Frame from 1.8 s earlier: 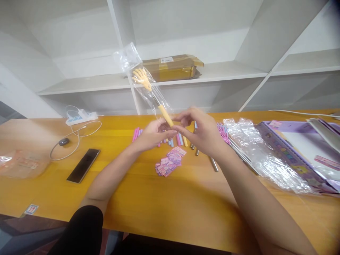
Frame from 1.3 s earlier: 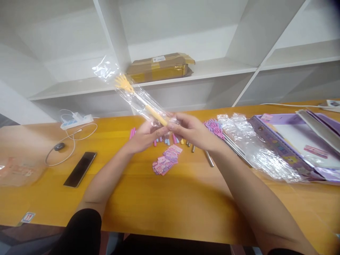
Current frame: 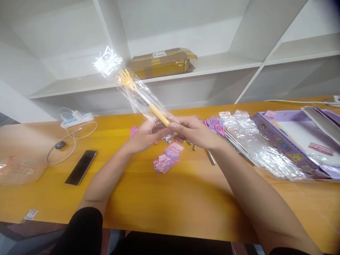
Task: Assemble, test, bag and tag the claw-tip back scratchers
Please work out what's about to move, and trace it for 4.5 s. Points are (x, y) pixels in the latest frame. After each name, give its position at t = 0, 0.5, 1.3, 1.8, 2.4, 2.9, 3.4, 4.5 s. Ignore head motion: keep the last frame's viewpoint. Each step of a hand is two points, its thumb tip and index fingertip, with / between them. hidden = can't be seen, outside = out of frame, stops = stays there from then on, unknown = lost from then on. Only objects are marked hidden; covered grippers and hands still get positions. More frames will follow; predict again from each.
yellow claw back scratcher: (147, 102) (148, 105) (145, 108) (156, 172) (169, 197) (173, 211) stops
clear plastic bag: (135, 89) (134, 89) (135, 92) (155, 170) (170, 193) (173, 204) (172, 206) (175, 204)
pink paper tag: hidden hidden hidden hidden (177, 148) (183, 149) (168, 179) (176, 154)
left hand: (173, 131)/(174, 124) (174, 133)/(177, 118) (159, 119)/(163, 110) (155, 142)/(154, 139) (166, 173)/(164, 157) (165, 171)/(170, 163) (164, 171)/(167, 164) (167, 177)/(171, 162)
right hand: (168, 125)/(168, 135) (172, 123)/(171, 140) (162, 129)/(170, 140) (163, 183)/(171, 190) (179, 150)/(180, 148) (183, 149)/(189, 154) (177, 177)/(174, 178) (176, 158)/(180, 157)

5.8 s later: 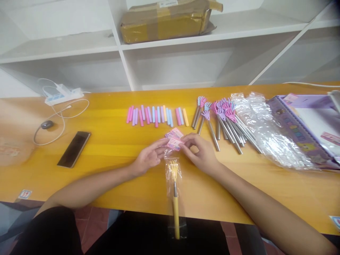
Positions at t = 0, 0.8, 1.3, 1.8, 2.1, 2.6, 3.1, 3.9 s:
pink paper tag: (175, 144) (176, 141) (177, 141) (175, 144) (174, 149) (172, 152) (170, 153) (170, 156)
left hand: (161, 160)/(170, 140) (159, 157)/(170, 139) (158, 152)/(171, 141) (158, 152)/(171, 140) (158, 154)/(172, 140) (159, 156)/(172, 140) (169, 162)/(173, 146) (170, 161)/(169, 154)
right hand: (181, 145)/(182, 143) (182, 143)/(185, 142) (183, 143)/(186, 142) (182, 145)/(180, 142) (182, 148)/(175, 144) (182, 148)/(177, 140) (177, 157)/(173, 156) (170, 159)/(170, 149)

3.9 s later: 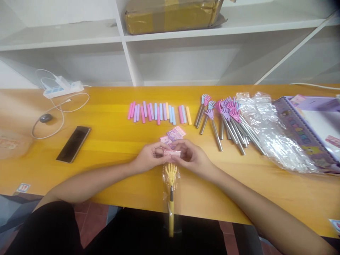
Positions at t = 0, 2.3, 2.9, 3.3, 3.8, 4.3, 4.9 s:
yellow claw back scratcher: (172, 199) (320, 129) stops
clear plastic bag: (172, 191) (317, 125) stops
pink paper tag: (172, 154) (298, 101) stops
left hand: (172, 159)/(171, 152) (172, 168)/(175, 162) (171, 167)/(172, 168) (169, 169)/(171, 170) (168, 169)/(171, 172) stops
right hand: (172, 157)/(172, 147) (317, 106)/(313, 106) (225, 125)/(222, 124) (231, 123)/(228, 122) (225, 121)/(235, 115) (230, 119)/(232, 118) (222, 112)/(227, 110)

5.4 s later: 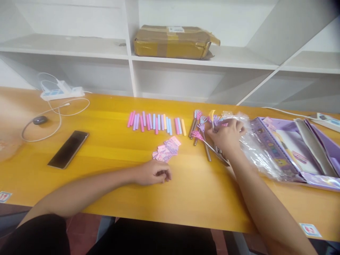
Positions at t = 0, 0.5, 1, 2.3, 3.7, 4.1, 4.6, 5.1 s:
yellow claw back scratcher with metal shaft: hidden (238, 110) (197, 142) (175, 156) (206, 151) (209, 152) stops
yellow handle sleeve: (183, 127) (183, 127) (183, 127) (167, 154) (173, 163) stops
pink claw back scratcher: (212, 144) (216, 152) stops
left hand: (163, 177)/(169, 181) (163, 177)/(168, 181) (163, 177)/(168, 181) (169, 170)/(173, 165) (171, 166)/(167, 175) stops

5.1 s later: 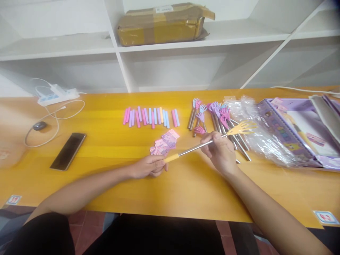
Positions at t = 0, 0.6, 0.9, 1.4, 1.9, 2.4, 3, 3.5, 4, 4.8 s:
yellow claw back scratcher with metal shaft: (207, 143) (208, 144) (205, 141) (205, 145) (201, 146) (192, 151) (187, 155) (184, 148) (172, 153) (194, 150)
yellow handle sleeve: (169, 159) (169, 160) (170, 157) (170, 158) (169, 159) (169, 159) (167, 161) (162, 151) (154, 153) (86, 145)
left hand: (168, 162)/(166, 171) (167, 163)/(167, 171) (167, 161)/(167, 169) (168, 161)/(170, 168) (166, 161)/(170, 167) (165, 161)/(170, 167) (166, 162)/(169, 169) (161, 155)/(162, 157) (153, 153)/(155, 153) (87, 139)/(87, 142)
right hand: (216, 134)/(203, 143) (214, 137)/(202, 145) (215, 132)/(204, 135) (226, 126)/(223, 132) (217, 130)/(216, 134) (205, 138)/(204, 141) (198, 145)/(195, 149) (198, 147)/(195, 147) (186, 153)/(178, 149) (309, 157)/(291, 149)

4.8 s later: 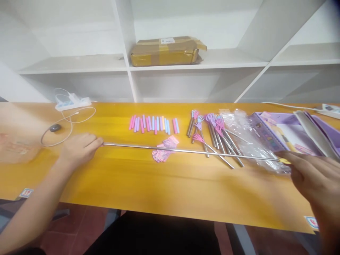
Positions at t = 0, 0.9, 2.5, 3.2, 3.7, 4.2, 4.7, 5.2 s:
yellow claw back scratcher with metal shaft: (191, 152) (191, 157) (172, 143) stops
yellow handle sleeve: (99, 144) (107, 146) (148, 140) stops
left hand: (101, 139)/(100, 141) (102, 145)/(103, 149) (143, 139)/(145, 141) (154, 141)/(153, 142) stops
right hand: (290, 161)/(276, 155) (270, 166)/(264, 164) (189, 140)/(187, 141) (185, 140)/(184, 143) (183, 143)/(184, 146) (183, 143)/(182, 144) (182, 143)/(183, 145) (183, 142)/(184, 147)

